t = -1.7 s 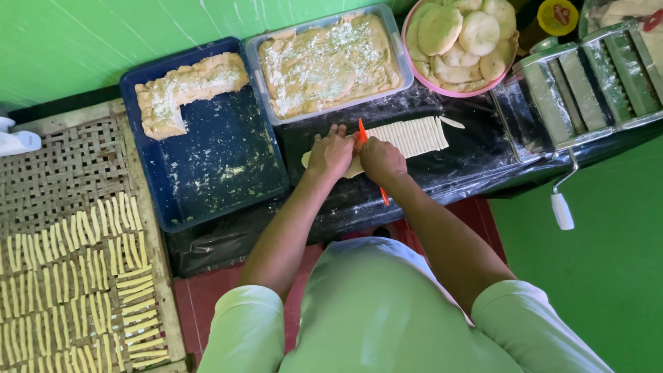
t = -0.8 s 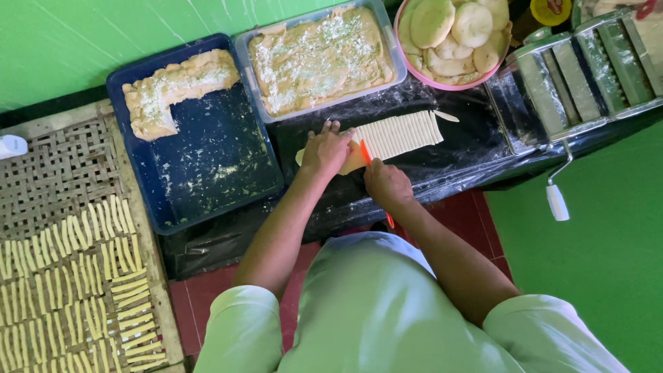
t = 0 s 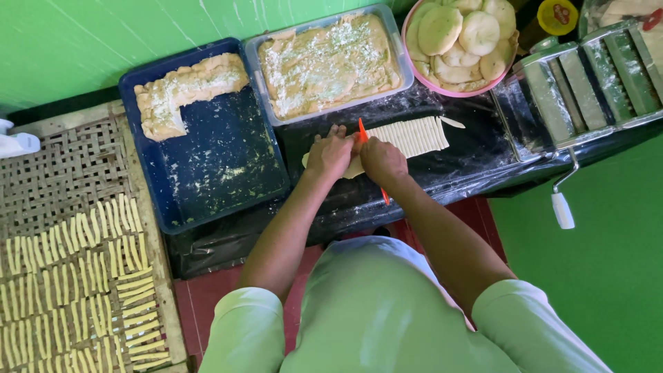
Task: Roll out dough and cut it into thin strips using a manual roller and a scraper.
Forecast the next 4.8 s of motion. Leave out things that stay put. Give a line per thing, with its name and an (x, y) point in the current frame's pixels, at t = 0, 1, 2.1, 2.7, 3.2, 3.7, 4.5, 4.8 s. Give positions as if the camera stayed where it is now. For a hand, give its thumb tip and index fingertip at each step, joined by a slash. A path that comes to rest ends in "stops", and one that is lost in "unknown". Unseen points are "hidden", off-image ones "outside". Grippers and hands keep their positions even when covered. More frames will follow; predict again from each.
orange plastic knife: (364, 136) (365, 142) (374, 166) (364, 135) (361, 135) (365, 149) (373, 170) (362, 141)
right hand: (365, 145)/(372, 154) (368, 158)/(373, 164) (371, 182)/(380, 190) (363, 144)/(371, 154) (363, 148)/(369, 156) (367, 173)/(372, 174) (371, 185)/(380, 195) (364, 154)/(371, 162)

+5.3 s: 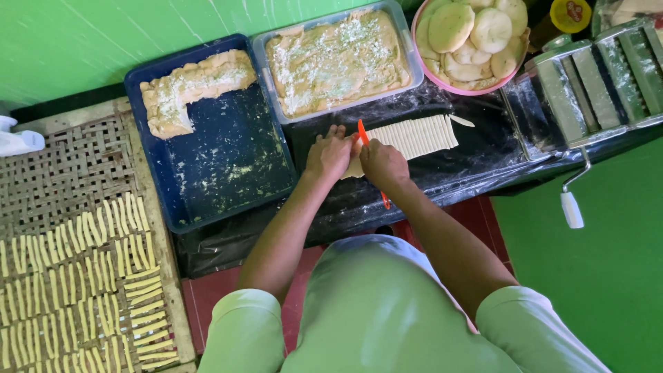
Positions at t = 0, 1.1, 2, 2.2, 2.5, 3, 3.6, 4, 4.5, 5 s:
orange plastic knife: (364, 136) (374, 162) (360, 138) (362, 130) (362, 137) (358, 138) (363, 152) (366, 164) (364, 157) (359, 135)
left hand: (350, 143)/(356, 144) (353, 151)/(360, 138) (349, 148)/(354, 138) (344, 144)/(343, 131) (346, 147)/(349, 145) (343, 147)/(348, 148) (344, 146)/(354, 142) (349, 151)/(354, 139) (346, 148)/(353, 139) (345, 143)/(346, 134)
right hand: (361, 147)/(370, 158) (373, 177)/(380, 187) (361, 150)/(367, 158) (362, 143)/(370, 152) (362, 148)/(371, 158) (360, 149)/(366, 158) (362, 167)/(372, 175) (367, 181)/(373, 189) (361, 169)/(372, 180) (357, 146)/(365, 158)

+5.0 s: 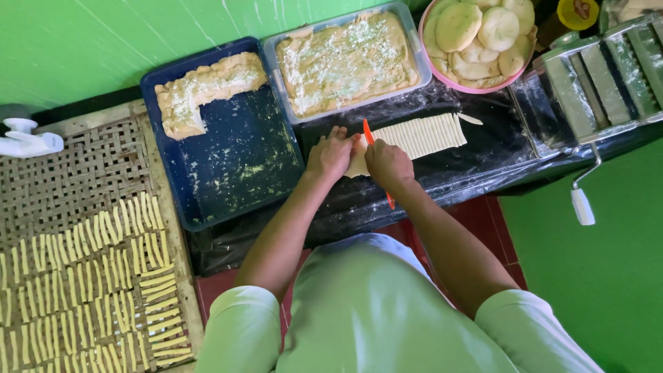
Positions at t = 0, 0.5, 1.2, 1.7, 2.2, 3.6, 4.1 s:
orange plastic knife: (369, 136) (365, 137) (372, 155) (381, 178) (366, 142) (369, 152) (377, 175)
right hand: (367, 147)/(375, 159) (365, 150)/(371, 158) (373, 174)/(380, 179) (381, 193)/(389, 203) (368, 153)/(375, 163) (367, 165)/(376, 175) (380, 194)/(386, 202)

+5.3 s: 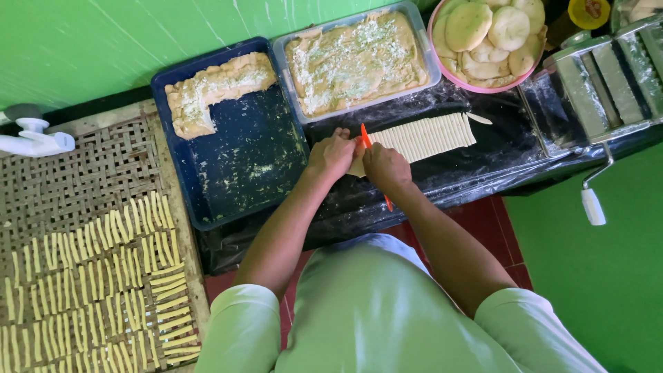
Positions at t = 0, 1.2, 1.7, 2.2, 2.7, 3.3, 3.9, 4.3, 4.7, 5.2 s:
orange plastic knife: (367, 140) (382, 182) (367, 142) (365, 139) (366, 147) (374, 167) (370, 159) (363, 138) (358, 137) (367, 154)
right hand: (365, 151)/(374, 161) (382, 198)/(390, 208) (367, 155)/(375, 165) (363, 150)/(372, 160) (368, 168)/(374, 172) (373, 180)/(381, 191) (369, 171)/(377, 182) (362, 150)/(370, 161) (358, 150)/(365, 160) (367, 168)/(374, 177)

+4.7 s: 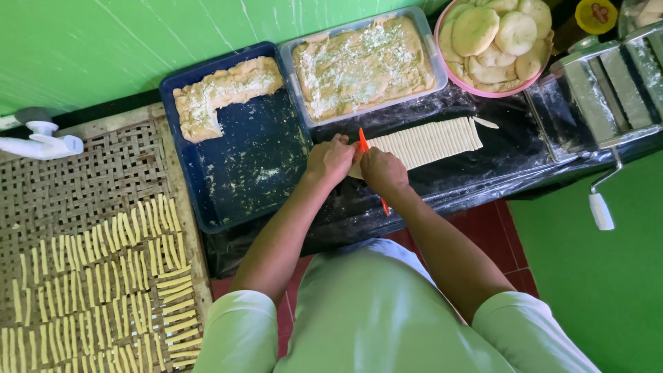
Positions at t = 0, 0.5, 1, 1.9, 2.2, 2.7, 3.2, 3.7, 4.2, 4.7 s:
orange plastic knife: (364, 143) (372, 160) (375, 173) (368, 139) (363, 142) (368, 155) (372, 170) (376, 179) (365, 140) (361, 143)
right hand: (363, 156)/(370, 166) (372, 174)/(379, 183) (378, 188)/(383, 199) (365, 150)/(374, 160) (361, 155)/(370, 164) (371, 174)/(376, 179) (372, 185)/(379, 193) (375, 195)/(384, 206) (364, 152)/(371, 162) (362, 158)/(367, 166)

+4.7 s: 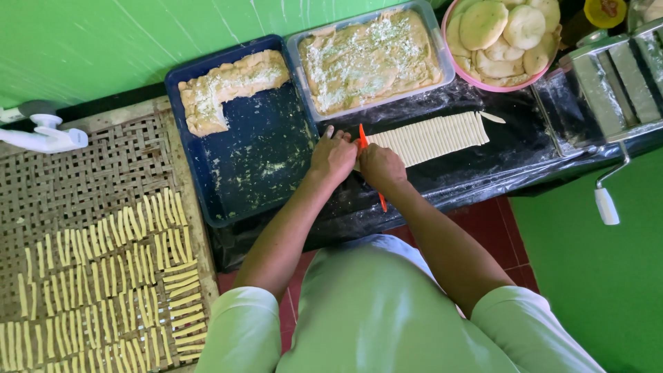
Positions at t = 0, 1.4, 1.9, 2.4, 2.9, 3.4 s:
orange plastic knife: (364, 139) (379, 179) (366, 134) (364, 143) (368, 156) (372, 168)
right hand: (365, 154)/(370, 162) (378, 194)/(388, 204) (366, 153)/(372, 159) (361, 157)/(371, 166) (368, 178)/(374, 180) (370, 184)/(378, 193)

